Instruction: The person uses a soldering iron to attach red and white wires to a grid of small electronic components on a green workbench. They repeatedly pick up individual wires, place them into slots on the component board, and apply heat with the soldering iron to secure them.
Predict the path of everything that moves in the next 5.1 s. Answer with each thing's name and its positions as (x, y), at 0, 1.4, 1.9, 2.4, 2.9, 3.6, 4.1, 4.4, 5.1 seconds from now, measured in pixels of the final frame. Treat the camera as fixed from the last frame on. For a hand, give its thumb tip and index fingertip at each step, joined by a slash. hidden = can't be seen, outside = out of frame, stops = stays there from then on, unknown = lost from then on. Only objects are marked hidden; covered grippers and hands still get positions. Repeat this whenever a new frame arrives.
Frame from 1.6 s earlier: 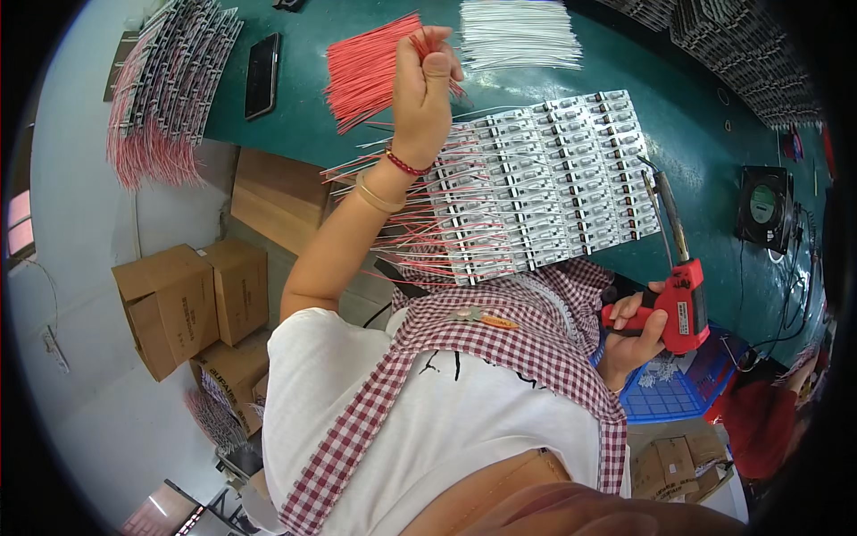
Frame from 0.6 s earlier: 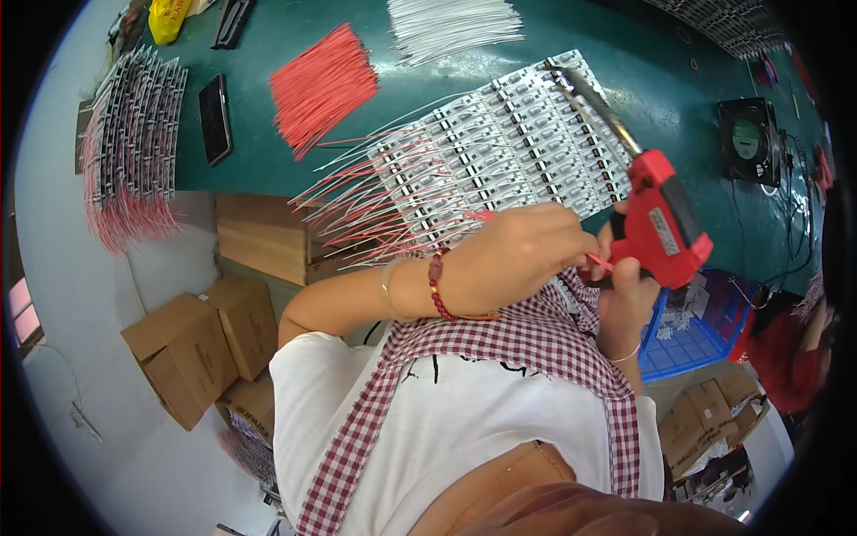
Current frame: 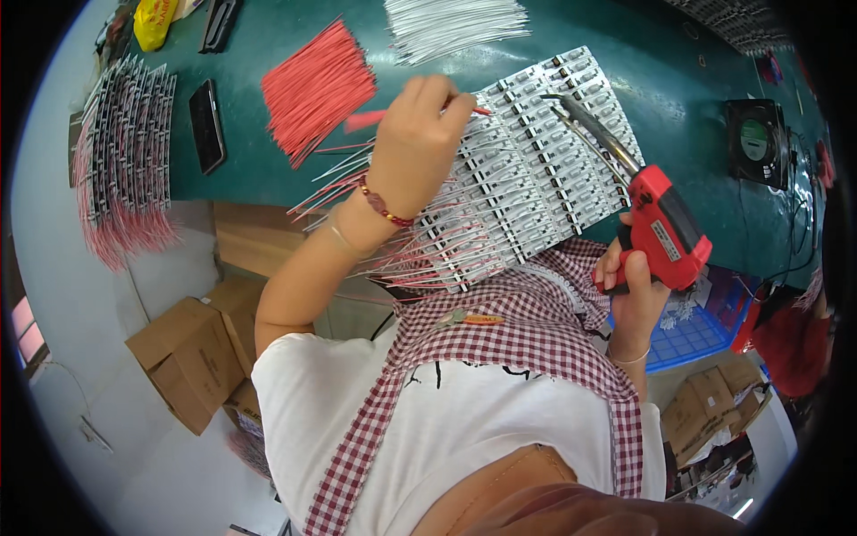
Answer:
red soldering gun: (659, 221) (637, 222) (621, 233) (624, 235) (644, 237) (626, 247) (635, 250) (628, 256) (635, 265)
bunch of red wires: (415, 117) (433, 134) (444, 149) (446, 149) (443, 149) (450, 160) (449, 157) (451, 165) (452, 164)
left hand: (455, 117)/(470, 101) (477, 127)/(489, 108) (495, 140)/(491, 128) (493, 140)/(491, 127) (493, 140)/(498, 129) (494, 155)/(511, 134) (493, 151)/(508, 131) (489, 163)/(511, 142) (495, 162)/(512, 143)
right hand: (635, 253)/(623, 213) (605, 245)/(610, 218) (585, 263)/(594, 245) (587, 261)/(594, 246) (613, 261)/(614, 229) (591, 272)/(597, 252) (601, 273)/(605, 242) (596, 279)/(600, 252) (596, 287)/(593, 271)

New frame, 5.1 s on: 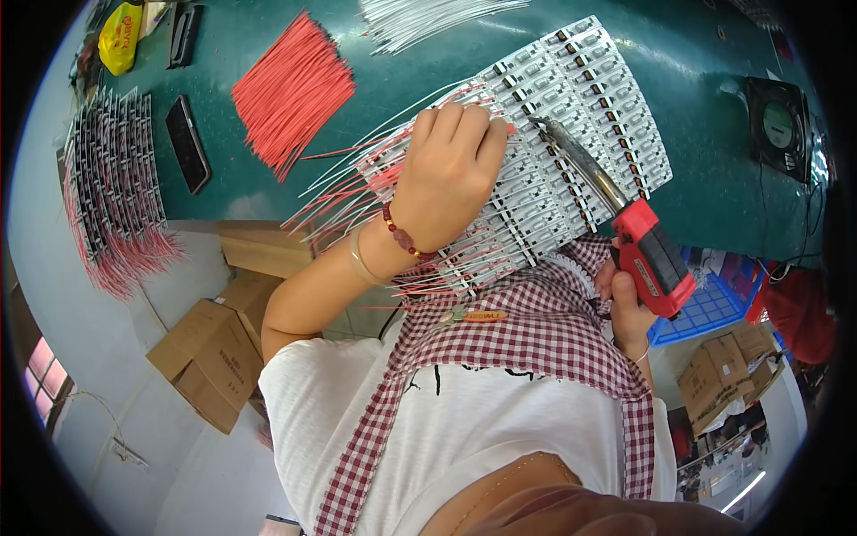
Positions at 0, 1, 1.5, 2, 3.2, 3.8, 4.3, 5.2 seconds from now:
red soldering gun: (648, 251) (641, 260) (631, 266) (640, 273) (637, 286) (631, 287) (628, 283) (637, 285)
bunch of red wires: (442, 155) (446, 163) (455, 176) (454, 170) (465, 188) (471, 193) stops
left hand: (490, 149)/(507, 127) (491, 159)/(509, 138) (496, 171)/(517, 148) (498, 172)/(515, 150) (502, 186)/(524, 165) (508, 190)/(528, 170) (505, 189)/(527, 172) (509, 184)/(522, 174)
right hand: (607, 275)/(604, 258) (600, 283)/(599, 265) (593, 287)/(593, 275) (598, 293)/(598, 274) (594, 303)/(594, 291) (590, 300)/(594, 288) (588, 300)/(592, 285) (596, 300)/(600, 286)

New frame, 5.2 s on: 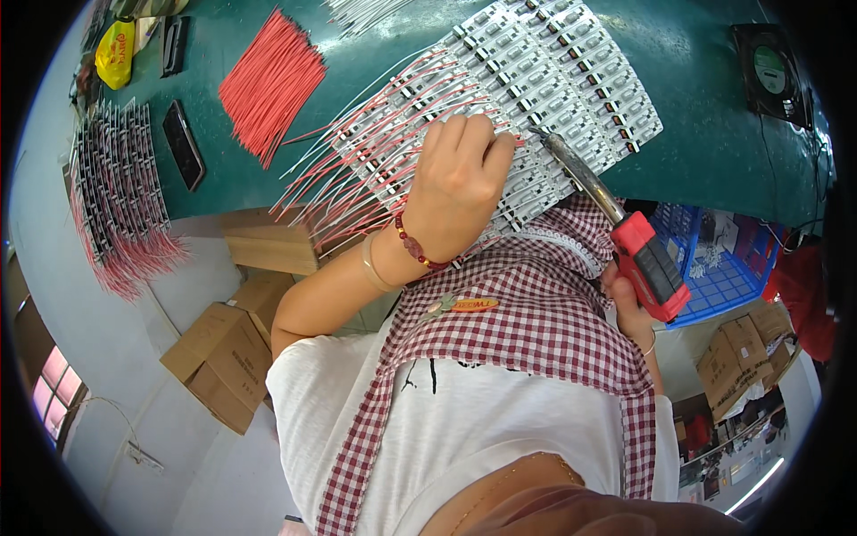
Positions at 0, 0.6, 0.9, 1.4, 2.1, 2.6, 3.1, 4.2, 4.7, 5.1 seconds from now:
red soldering gun: (645, 259) (636, 264) (640, 267) (644, 274) (645, 275) (639, 279) (644, 280) (643, 283) (635, 281) (630, 282)
bunch of red wires: (458, 165) (463, 175) (464, 173) (473, 183) (470, 180) (477, 189) (476, 188) (477, 191) (481, 196) (481, 197)
left hand: (497, 153)/(508, 142) (502, 165)/(517, 151) (506, 163)/(519, 151) (508, 176)/(527, 159) (511, 170)/(519, 162) (512, 181)/(532, 171) (514, 179)/(529, 172) (517, 181)/(529, 175) (512, 191)/(535, 180) unknown
right hand: (603, 277)/(607, 262) (595, 282)/(599, 269) (598, 282)/(603, 268) (598, 290)/(604, 275) (603, 290)/(608, 277) (599, 293)/(603, 282) (603, 296)/(605, 283) (598, 295)/(607, 281) (597, 296)/(602, 281) (597, 296)/(600, 284)

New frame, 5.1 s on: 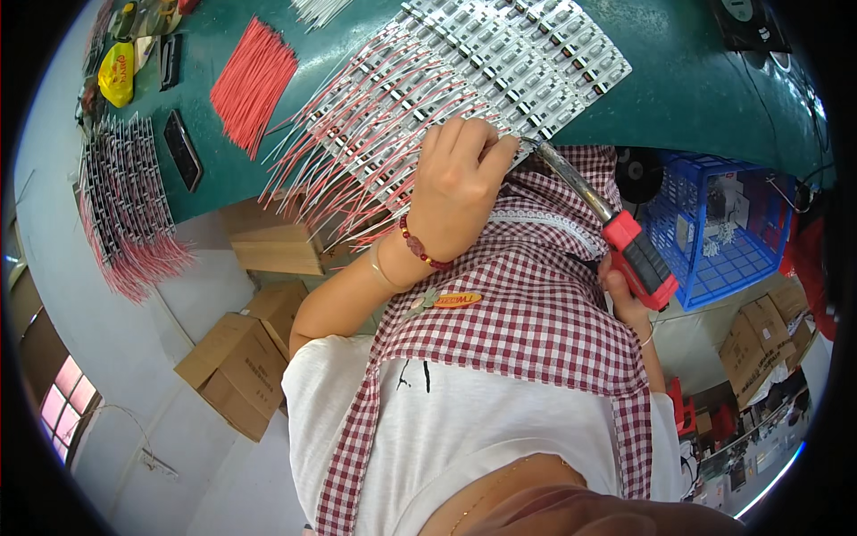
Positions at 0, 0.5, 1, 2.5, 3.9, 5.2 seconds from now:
red soldering gun: (635, 253) (640, 256) (647, 260) (645, 258) (729, 143) (726, 127)
white circuit board panel: (465, 88) (465, 88) (465, 88) (461, 92) (439, 114) (439, 114)
right hand: (600, 271)/(602, 258) (601, 274)/(604, 261) (605, 277)/(611, 262) (607, 276)/(612, 256) (727, 177)/(685, 142) (722, 163)/(678, 128)

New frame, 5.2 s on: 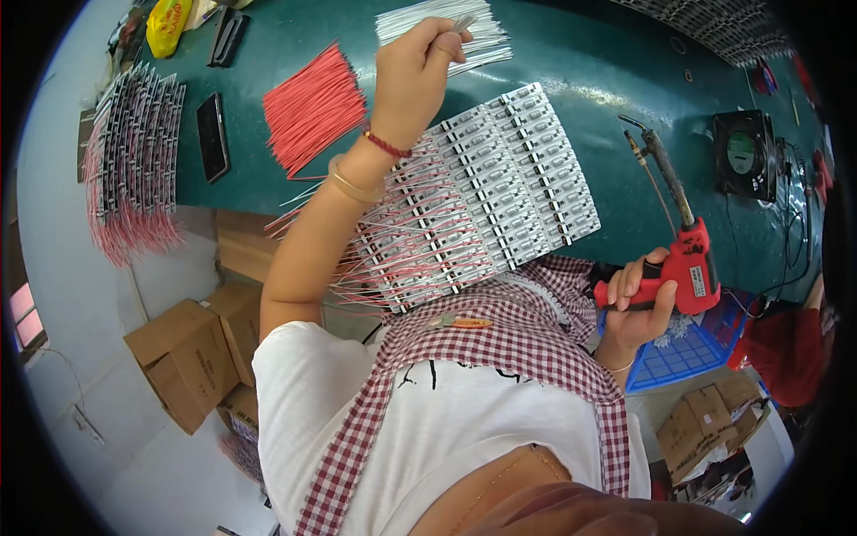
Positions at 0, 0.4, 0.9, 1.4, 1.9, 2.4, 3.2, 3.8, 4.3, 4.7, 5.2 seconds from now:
red soldering gun: (690, 257) (683, 251) (680, 248) (679, 248) (648, 224) (605, 199) (612, 211) (596, 211) (611, 211) (618, 222) (616, 233)
bunch of white wires: (453, 31) (450, 53) (434, 30) (457, 48) (418, 124) (423, 134) (423, 132) (421, 130) (420, 129) (429, 137) (431, 138)
left hand: (463, 41)/(461, 38) (474, 54)/(462, 49) (444, 35)/(459, 42) (460, 50)/(474, 38) (455, 125)/(472, 110) (461, 132)/(482, 111) (463, 132)/(481, 112) (464, 134)/(482, 112) (466, 134)/(481, 111) (473, 143)/(491, 119) (475, 144)/(493, 122)
right hand: (679, 284)/(652, 251) (672, 278)/(645, 247) (669, 275)/(642, 247) (668, 277)/(641, 245) (638, 254)/(614, 225) (574, 228)/(581, 226) (574, 240)/(586, 226) (561, 244)/(573, 237) (580, 239)/(589, 224) (588, 244)/(588, 231) (570, 262)/(583, 244)

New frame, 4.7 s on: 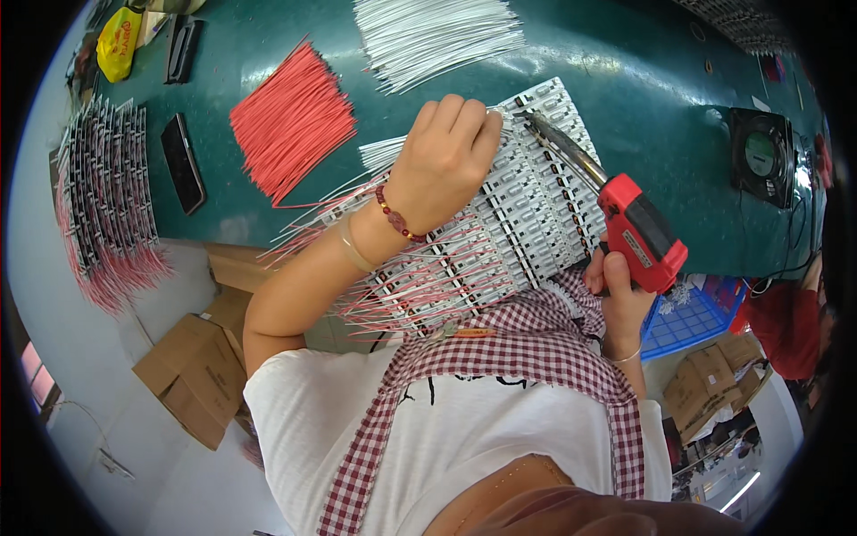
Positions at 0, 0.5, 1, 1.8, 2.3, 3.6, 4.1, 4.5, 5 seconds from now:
red soldering gun: (636, 225) (632, 234) (631, 232) (618, 229) (621, 228) (652, 233) (630, 241) (627, 246) (617, 246)
bunch of white wires: (427, 141) (430, 141) (430, 143) (432, 144) (433, 148) (429, 143) (440, 159) stops
left hand: (478, 144)/(497, 116) (480, 144)/(500, 119) (479, 145)/(498, 117) (480, 145)/(500, 117) (480, 147)/(499, 119) (479, 145)/(497, 117) (484, 158)/(504, 131) stops
right hand: (606, 250)/(604, 232) (585, 264)/(598, 244) (586, 262)/(595, 245) (582, 263)/(591, 245) (584, 262)/(594, 243) (628, 258)/(615, 228) (601, 265)/(598, 245) (588, 274)/(590, 261) (581, 274)/(586, 258)

